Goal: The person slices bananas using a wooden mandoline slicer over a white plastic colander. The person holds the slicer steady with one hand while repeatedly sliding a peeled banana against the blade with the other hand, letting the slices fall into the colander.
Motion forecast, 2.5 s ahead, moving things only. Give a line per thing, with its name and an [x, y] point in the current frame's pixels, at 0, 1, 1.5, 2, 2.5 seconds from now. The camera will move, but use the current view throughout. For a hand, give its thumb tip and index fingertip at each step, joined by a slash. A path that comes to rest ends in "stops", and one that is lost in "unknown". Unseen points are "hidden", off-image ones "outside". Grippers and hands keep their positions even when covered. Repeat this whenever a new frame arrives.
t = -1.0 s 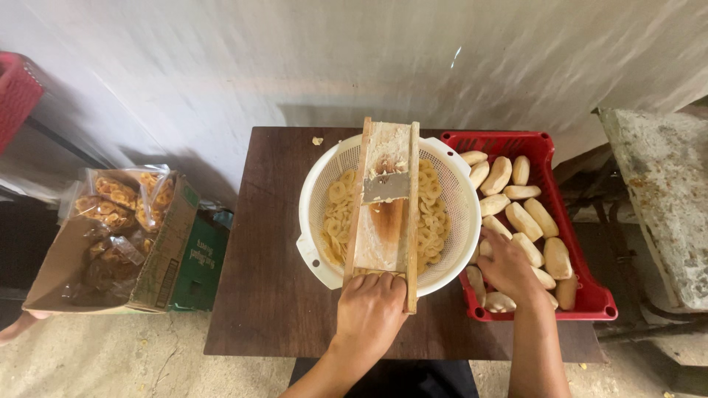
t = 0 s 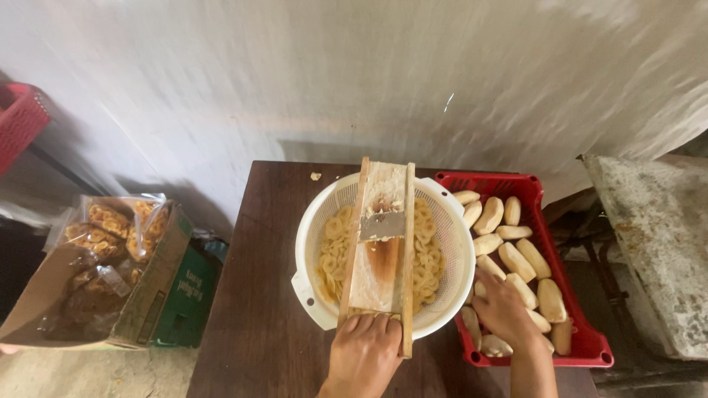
peeled banana: [482, 290] [516, 255] [375, 230] [412, 226] [391, 228]
left hand: [404, 333]/[389, 336] [406, 332]/[390, 335] [401, 342]/[391, 334] stops
right hand: [475, 296]/[477, 266] [493, 258]/[517, 242] [370, 242]/[372, 222] [401, 238]/[407, 217] [380, 231]/[391, 216]

